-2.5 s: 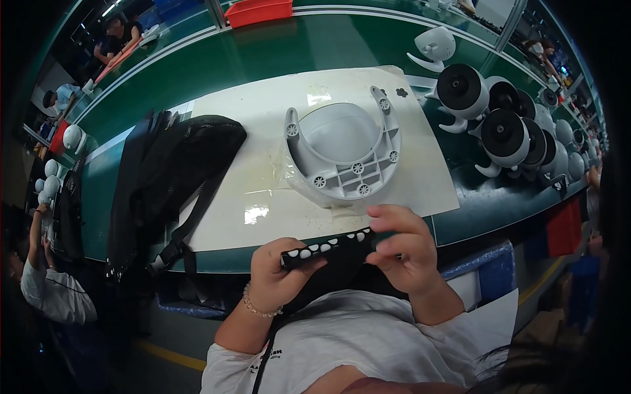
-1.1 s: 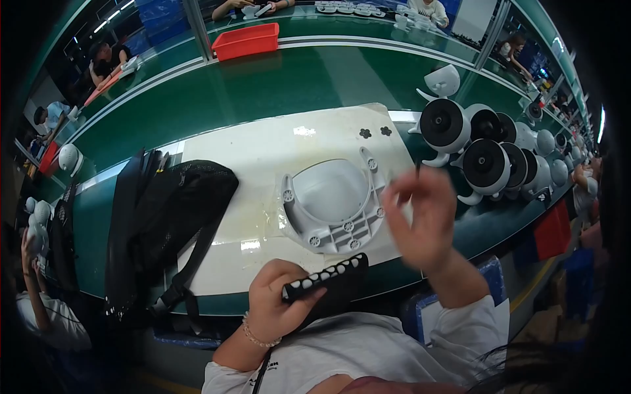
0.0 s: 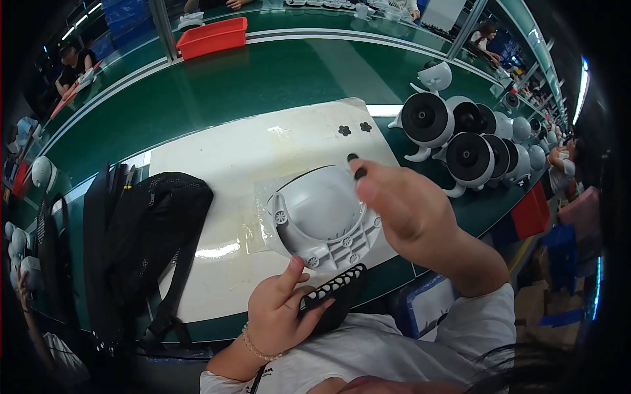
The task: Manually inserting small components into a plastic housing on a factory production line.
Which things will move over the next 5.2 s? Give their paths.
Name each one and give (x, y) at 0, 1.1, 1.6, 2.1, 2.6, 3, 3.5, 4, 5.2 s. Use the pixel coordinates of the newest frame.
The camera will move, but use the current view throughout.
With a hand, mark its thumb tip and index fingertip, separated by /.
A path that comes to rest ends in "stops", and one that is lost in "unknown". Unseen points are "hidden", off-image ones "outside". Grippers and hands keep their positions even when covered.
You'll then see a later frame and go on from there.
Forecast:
black sheet of adhesive pads: (333, 297) (328, 301) (329, 296) (326, 298) (325, 302) (322, 315) (329, 321) (323, 315) (332, 301)
white fan housing with stand: (323, 215) (310, 209) (318, 211) (321, 211) stops
left hand: (324, 301)/(309, 291) (328, 297)/(311, 291) (328, 295)/(310, 289) (326, 292)/(306, 289) (319, 298)/(302, 294) (322, 309)/(297, 310) (317, 313)/(317, 301) (322, 312)/(308, 311) (328, 290)/(306, 289)
right hand: (377, 205)/(351, 177) (317, 241)/(276, 220) (327, 258)/(328, 253) (331, 276)/(324, 251) (320, 302)/(321, 299) (335, 314)/(352, 307) (350, 303)/(384, 299) (335, 313)/(348, 321) (356, 269)/(338, 263)

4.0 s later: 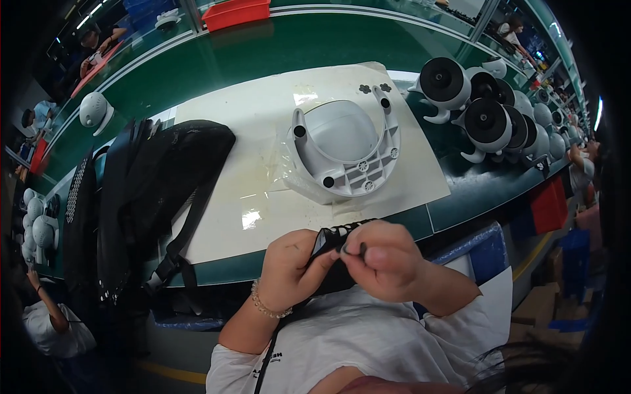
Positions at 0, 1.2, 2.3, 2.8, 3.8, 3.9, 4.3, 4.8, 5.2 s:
black sheet of adhesive pads: (335, 254) (346, 246) (351, 240) (351, 239) (339, 238) (304, 243) (202, 257) (211, 256) (215, 260)
white fan housing with stand: (342, 146) (340, 143) (342, 146) (342, 146) (342, 144) (342, 104) (353, 39) (387, 41) (387, 41)
white fan housing with stand: (96, 111) (96, 111) (96, 111) (96, 111) (96, 111) (96, 111) (96, 111) (115, 77) (126, 83)
left hand: (335, 256)/(321, 254) (343, 233)/(320, 231) (339, 230)/(321, 226) (338, 230)/(317, 228) (322, 237)/(301, 232) (290, 245)/(275, 236) (181, 254)/(184, 245) (201, 253)/(194, 245) (200, 250)/(193, 243)
right hand: (349, 252)/(361, 244) (372, 204)/(351, 176) (398, 187)/(401, 165) (393, 162)/(393, 156) (380, 125)/(368, 124) (368, 86)/(362, 89) (325, 60)/(335, 60) (167, 105)/(171, 93) (202, 56)/(213, 57)

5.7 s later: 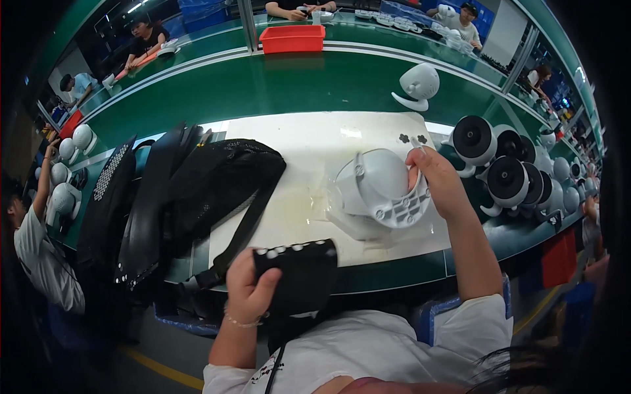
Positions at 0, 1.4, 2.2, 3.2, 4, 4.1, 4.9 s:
black sheet of adhesive pads: (298, 276) (362, 278) (372, 270) (376, 265) (372, 268) (371, 268) (370, 262)
left hand: (278, 269)/(272, 262) (348, 283)/(343, 275) (363, 281)/(362, 269) (361, 269)/(361, 255) (366, 268)/(367, 252) (366, 267)/(367, 252) (367, 261)/(359, 246)
right hand: (413, 154)/(404, 163) (390, 270)/(406, 252) (388, 292)/(401, 286) (430, 183)/(449, 140) (379, 206)/(375, 174) (382, 210)/(381, 177) (386, 239)/(376, 220)

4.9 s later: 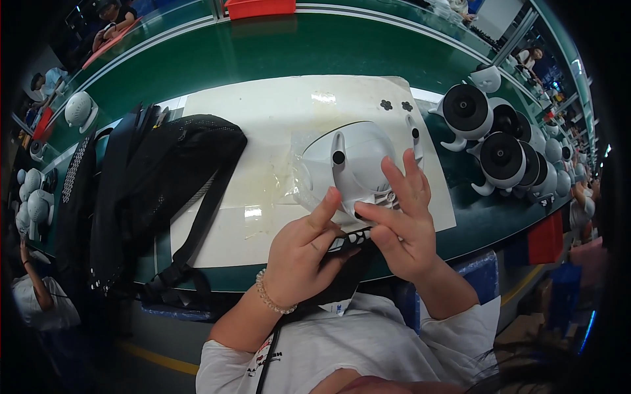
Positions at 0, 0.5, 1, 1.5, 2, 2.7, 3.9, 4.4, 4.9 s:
black sheet of adhesive pads: (351, 252) (349, 252) (341, 270) (341, 277) (353, 278) (358, 260) (354, 260) (351, 258) (355, 260)
white fan housing with stand: (360, 167) (365, 167) (371, 178) (371, 178) (371, 178) (365, 169) (355, 168) stops
left hand: (347, 250)/(338, 235) (347, 251)/(339, 234) (339, 266)/(326, 260) (351, 279)/(349, 260) (345, 283)/(342, 270) (347, 257)/(329, 245) (342, 255)/(320, 241) (343, 251)/(325, 235) (346, 250)/(320, 249)
right hand: (369, 232)/(357, 207) (364, 255)/(352, 210) (352, 275)/(354, 272) (360, 269)/(377, 273) (372, 277)/(397, 264) (392, 205)/(435, 152) (418, 197)/(433, 176) (419, 207)/(434, 179) (398, 216)/(398, 213)

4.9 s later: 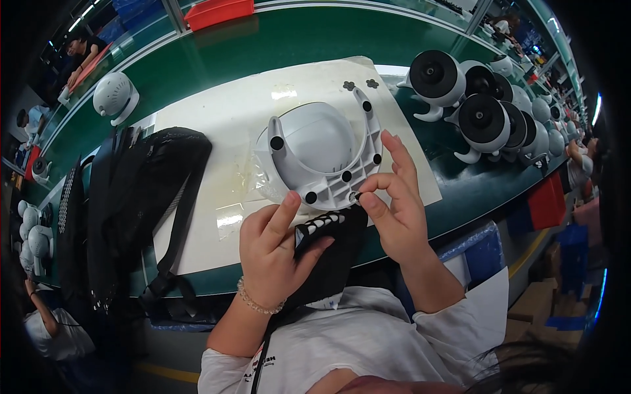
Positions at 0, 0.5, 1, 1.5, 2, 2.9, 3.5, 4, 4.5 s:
black sheet of adhesive pads: (330, 249) (329, 252) (330, 248) (204, 265) (191, 256) (242, 290) (291, 270) (308, 269) (306, 278)
white fan housing with stand: (321, 153) (324, 154) (323, 151) (338, 34) (363, 26) stops
white fan housing with stand: (115, 97) (115, 97) (115, 97) (115, 97) (115, 97) (271, 127) (311, 159) stops
left hand: (320, 240)/(291, 241) (320, 240)/(294, 240) (319, 238)/(293, 236) (202, 263)/(165, 226) (188, 256)/(168, 228) (231, 290)/(220, 266) (284, 269)/(274, 249) (305, 273)/(295, 261) (304, 279)/(294, 268)
right hand: (363, 196)/(364, 193) (358, 202)/(358, 193) (386, 161)/(382, 137) (315, 44)/(321, 40) (215, 90)/(218, 85) (311, 64)/(305, 80) (370, 182)/(391, 130) (344, 257)/(352, 238) (347, 265)/(345, 249)

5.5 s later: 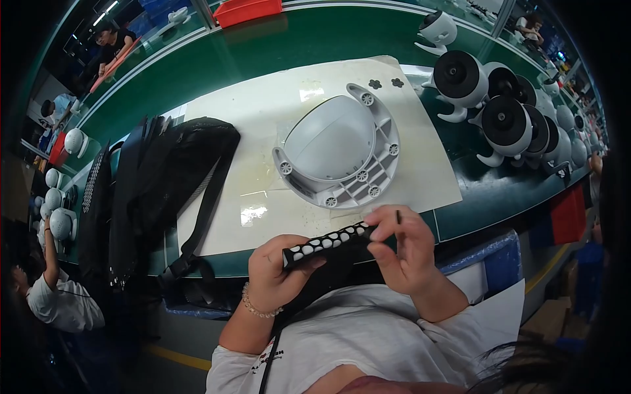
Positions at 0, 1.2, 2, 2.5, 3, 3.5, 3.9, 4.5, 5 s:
black sheet of adhesive pads: (330, 256) (343, 246) (344, 246) (342, 243) (344, 246) (344, 244) (339, 246) (322, 262) (315, 264)
left hand: (320, 261)/(310, 247) (333, 252)/(317, 236) (336, 249)/(318, 235) (340, 250)/(322, 233) (339, 251)/(318, 236) (338, 249)/(316, 240) (335, 244)/(317, 230) (304, 264)/(300, 252) (297, 261)/(295, 249)
right hand: (364, 248)/(372, 234) (383, 110)/(397, 43) (313, 170)/(292, 128) (311, 168)/(306, 120) (344, 203)/(324, 175) (350, 207)/(352, 201) (343, 243)/(349, 197) (346, 256)/(348, 224) (334, 270)/(339, 239)

